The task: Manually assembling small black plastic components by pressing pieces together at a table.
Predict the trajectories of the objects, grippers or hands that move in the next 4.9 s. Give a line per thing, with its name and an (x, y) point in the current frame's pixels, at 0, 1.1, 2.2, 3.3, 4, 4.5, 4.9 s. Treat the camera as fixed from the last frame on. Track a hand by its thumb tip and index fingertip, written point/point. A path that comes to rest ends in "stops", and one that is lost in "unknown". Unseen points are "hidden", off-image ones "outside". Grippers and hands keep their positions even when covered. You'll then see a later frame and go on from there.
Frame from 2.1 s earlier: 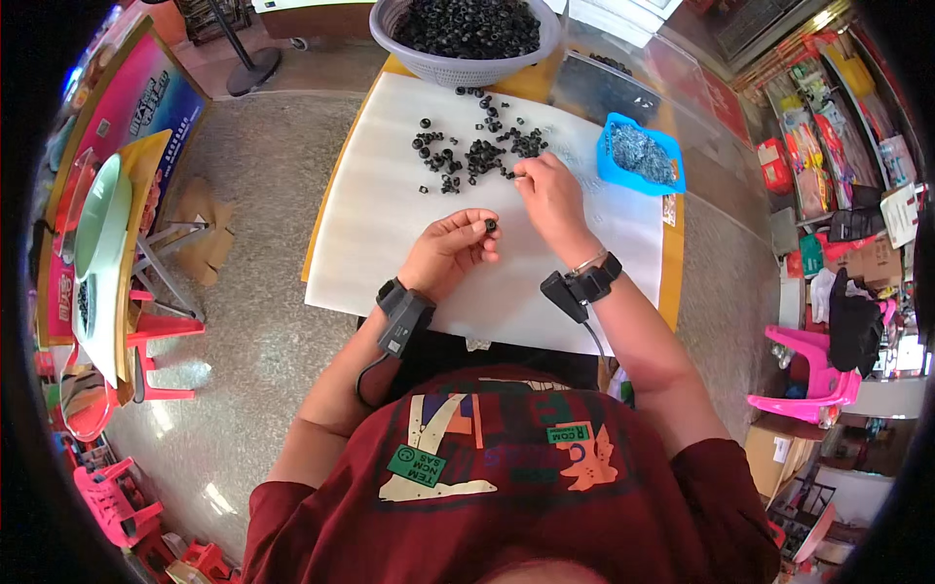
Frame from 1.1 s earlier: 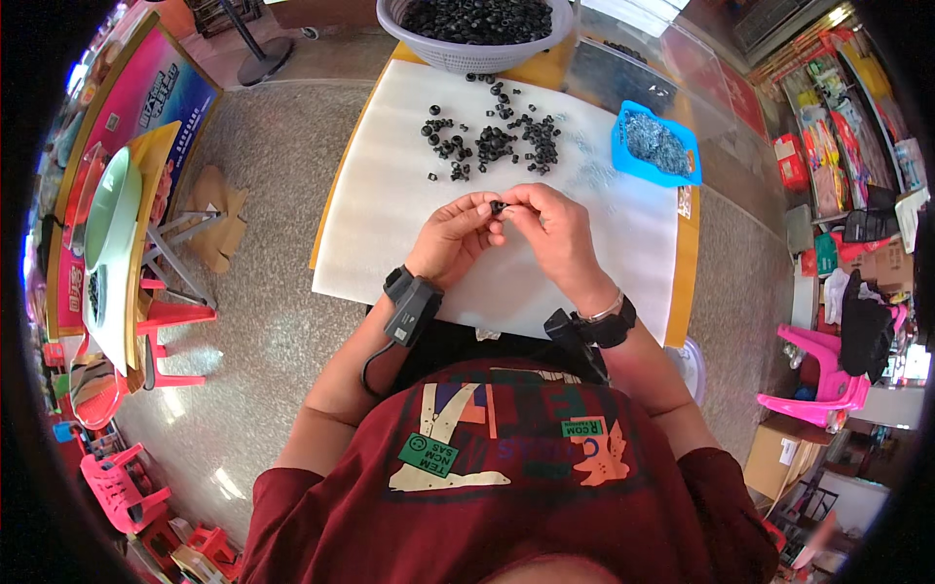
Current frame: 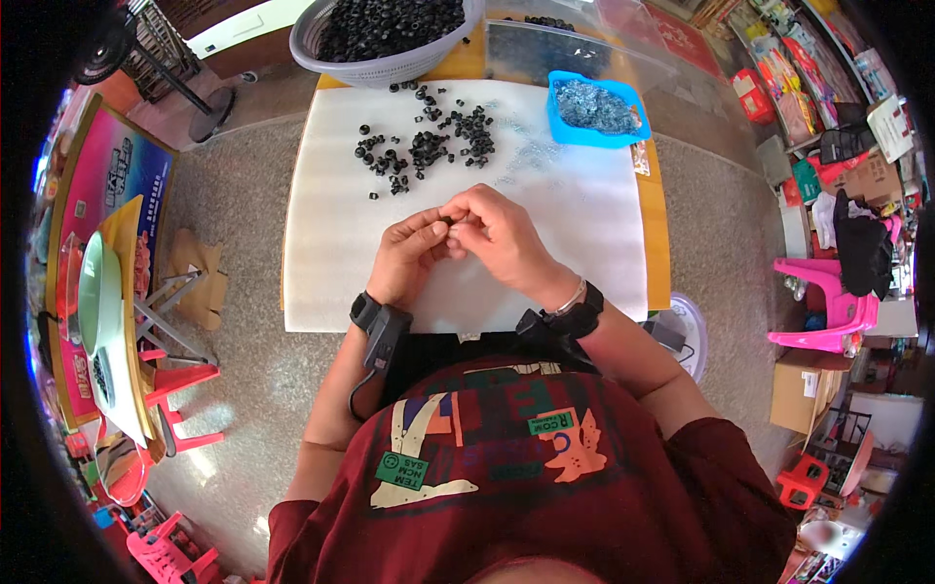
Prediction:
left hand: (442, 223)/(457, 213) (437, 217)/(452, 203) (450, 224)/(457, 215) (450, 224)/(472, 232) (441, 220)/(461, 229) (424, 213)/(456, 215) (435, 208)/(458, 210)
right hand: (460, 227)/(453, 220) (459, 229)/(452, 209) (469, 218)/(468, 211) (467, 228)/(463, 216) (453, 223)/(443, 209) (502, 124)/(500, 119) (513, 91)/(510, 80)

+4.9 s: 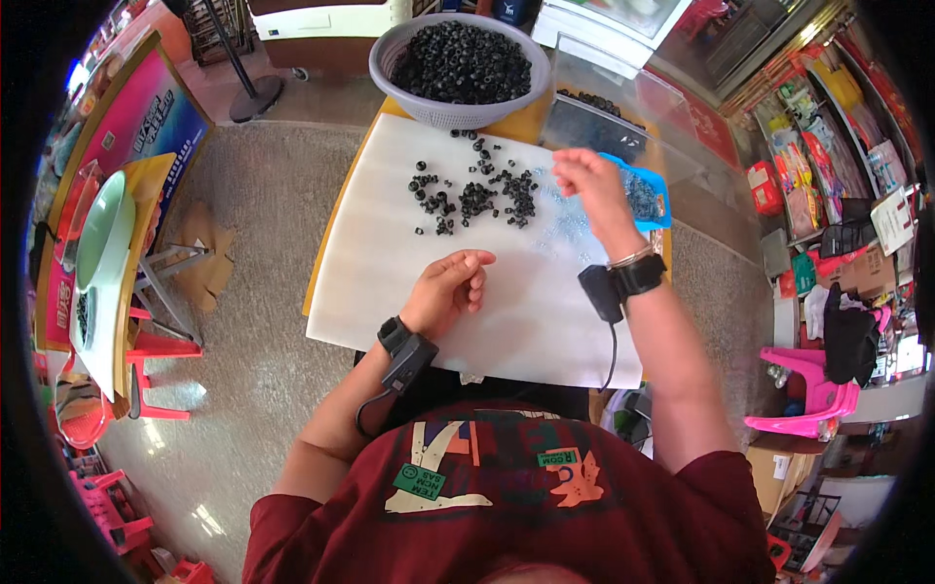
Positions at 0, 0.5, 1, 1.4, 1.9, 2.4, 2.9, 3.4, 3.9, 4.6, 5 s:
black plastic ring cap: hidden (480, 194) (481, 197) (476, 248) (477, 257) (470, 251) (471, 253) (478, 258) (483, 263) (476, 254) (479, 256)
left hand: (474, 255)/(492, 261) (473, 256)/(491, 260) (475, 254)/(493, 258) (461, 246)/(476, 240) (468, 255)/(481, 252) (460, 253)/(469, 247) (462, 253)/(470, 249) (467, 257)/(482, 250) (474, 264)/(488, 258) (466, 255)/(478, 249) (468, 258)/(481, 252)
right hand: (561, 163)/(559, 152) (492, 193)/(485, 189) (487, 200)/(486, 191) (487, 250)/(477, 241) (493, 259)/(495, 252) (513, 280)/(510, 275) (544, 261)/(543, 257) (525, 262)/(524, 256) (494, 266)/(494, 259) (507, 276)/(507, 267) (510, 263)/(508, 254)

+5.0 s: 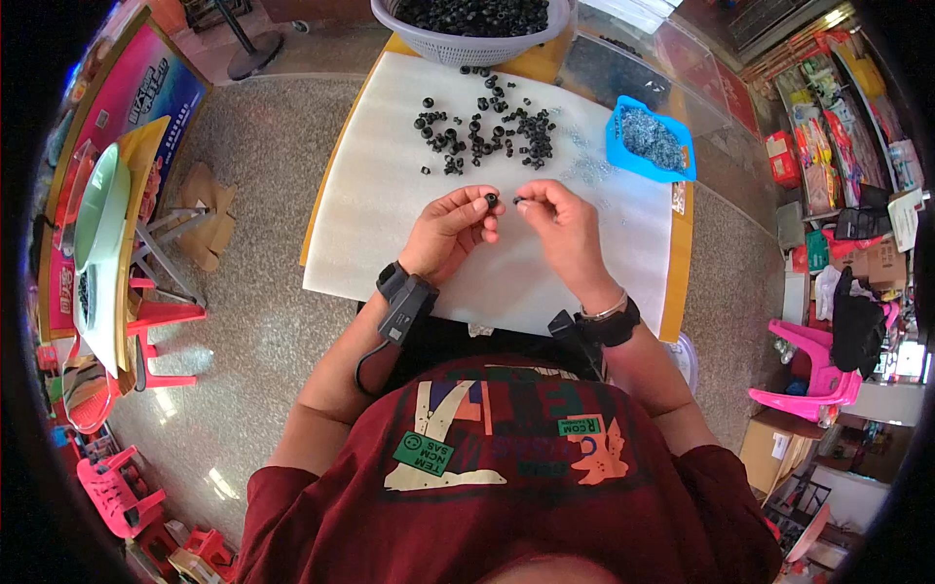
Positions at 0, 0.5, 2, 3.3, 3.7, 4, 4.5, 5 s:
black plastic ring cap: hidden hidden hidden (497, 127) (490, 157) (512, 196) (531, 203) (512, 208)
right hand: (525, 206)/(523, 197) (513, 206)/(510, 197) (514, 219)/(512, 207) (507, 134)/(502, 128) (504, 167)/(500, 157) (500, 211)/(493, 192) (635, 222)/(634, 218) (597, 223)/(597, 213)

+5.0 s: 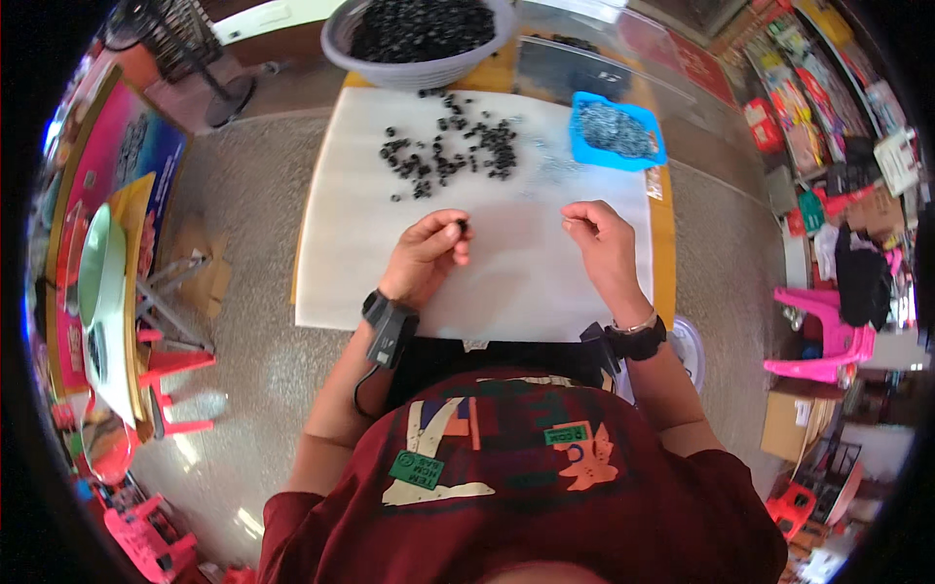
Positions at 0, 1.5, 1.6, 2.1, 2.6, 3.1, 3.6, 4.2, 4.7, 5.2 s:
black plastic ring cap: (462, 226) (497, 302) (497, 302) hidden hidden hidden hidden hidden hidden hidden
left hand: (450, 225)/(463, 218) (442, 212)/(457, 199) (440, 214)/(457, 201) (439, 215)/(458, 208) (439, 217)/(458, 210) (444, 219)/(462, 214) (445, 220)/(463, 212) (446, 220)/(463, 213) (442, 219)/(457, 209) (445, 219)/(456, 208)
right hand: (568, 223)/(567, 213) (509, 187)/(510, 185) (535, 216)/(536, 212) (549, 324)/(552, 306) (563, 250)/(565, 246) (546, 239)/(547, 235) (492, 177)/(480, 160) (497, 187)/(491, 182) (498, 220)/(488, 208) (484, 221)/(481, 212)

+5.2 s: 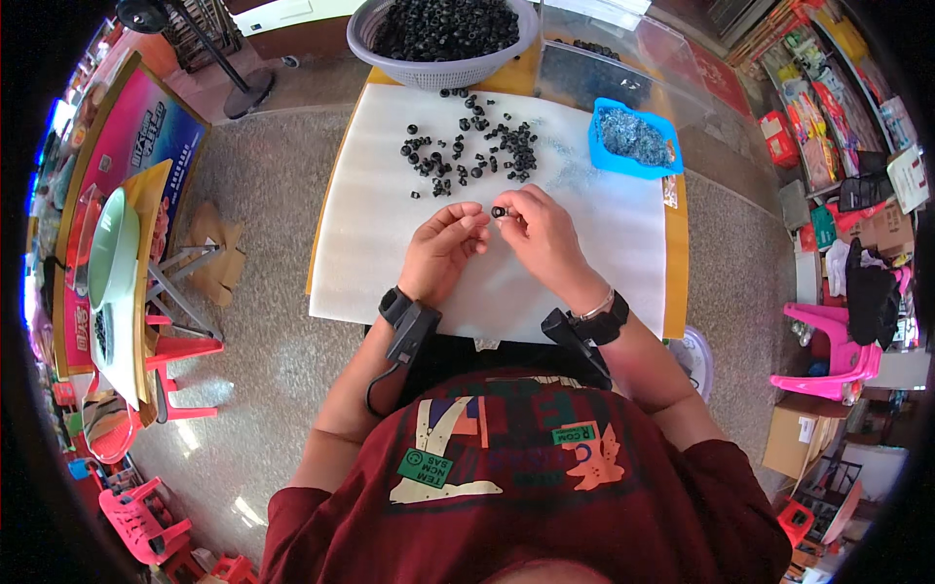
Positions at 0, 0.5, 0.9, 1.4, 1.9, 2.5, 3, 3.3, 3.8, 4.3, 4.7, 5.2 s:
black plastic ring cap: (498, 212) (483, 221) (481, 221) (479, 221) (480, 218) (491, 228) hidden hidden hidden hidden hidden (482, 230)
small black plastic insert: hidden hidden hidden (509, 166) (511, 173) (493, 228) hidden hidden hidden hidden hidden hidden
left hand: (466, 218)/(478, 208) (474, 224)/(487, 215) (481, 229)/(493, 222) (467, 222)/(482, 216) (470, 221)/(483, 215) (472, 229)/(485, 222) (470, 238)/(482, 234) (474, 237)/(483, 233) (475, 241)/(488, 237) (480, 241)/(495, 235) (479, 242)/(497, 242) (466, 227)/(477, 226)
right hand: (505, 222)/(502, 212) (501, 222)/(508, 211) (497, 234)/(498, 228) (520, 182)/(519, 178) (520, 175)/(515, 173) (496, 234)/(493, 224) (497, 250)/(485, 234) (501, 248)/(489, 226) (499, 256)/(488, 233) (495, 253)/(495, 238) (497, 253)/(496, 242) (499, 254)/(497, 245)

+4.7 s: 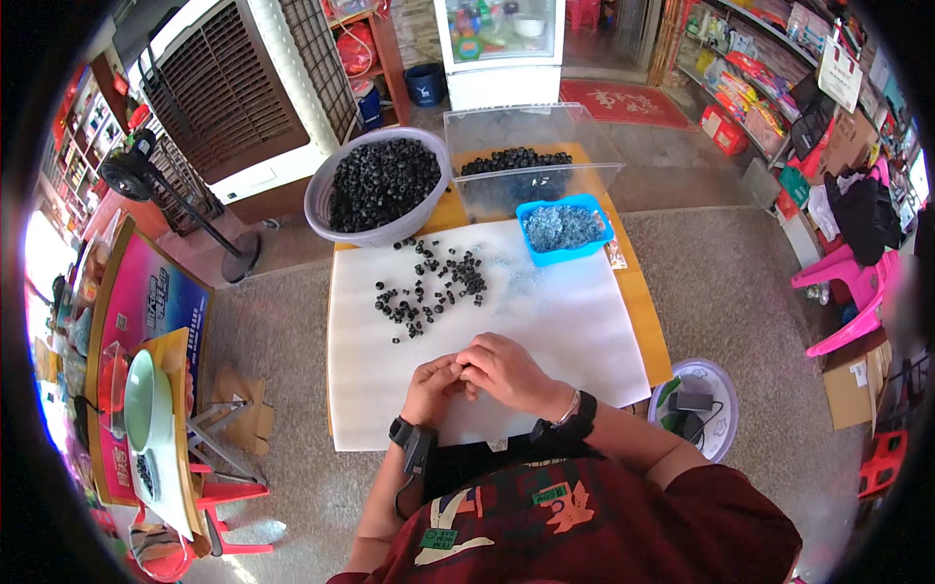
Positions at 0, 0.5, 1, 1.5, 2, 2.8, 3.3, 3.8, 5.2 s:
black plastic ring cap: hidden (449, 357) (458, 354) (430, 347) (433, 350) (433, 345) (449, 350) (463, 357) hidden
left hand: (455, 365)/(473, 359) (442, 355)/(451, 351) (450, 354)/(464, 343) (418, 345)/(436, 336) (424, 350)/(437, 340) (425, 352)/(433, 332) (441, 354)/(446, 339) (458, 361)/(461, 351) (444, 349)/(455, 348)
right hand: (469, 370)/(465, 361) (472, 370)/(468, 363) (473, 363)/(468, 354) (477, 370)/(475, 364) (478, 374)/(478, 371) (478, 373)/(479, 371) (478, 362)/(473, 358) (472, 351)/(470, 347) (490, 219)/(486, 208)

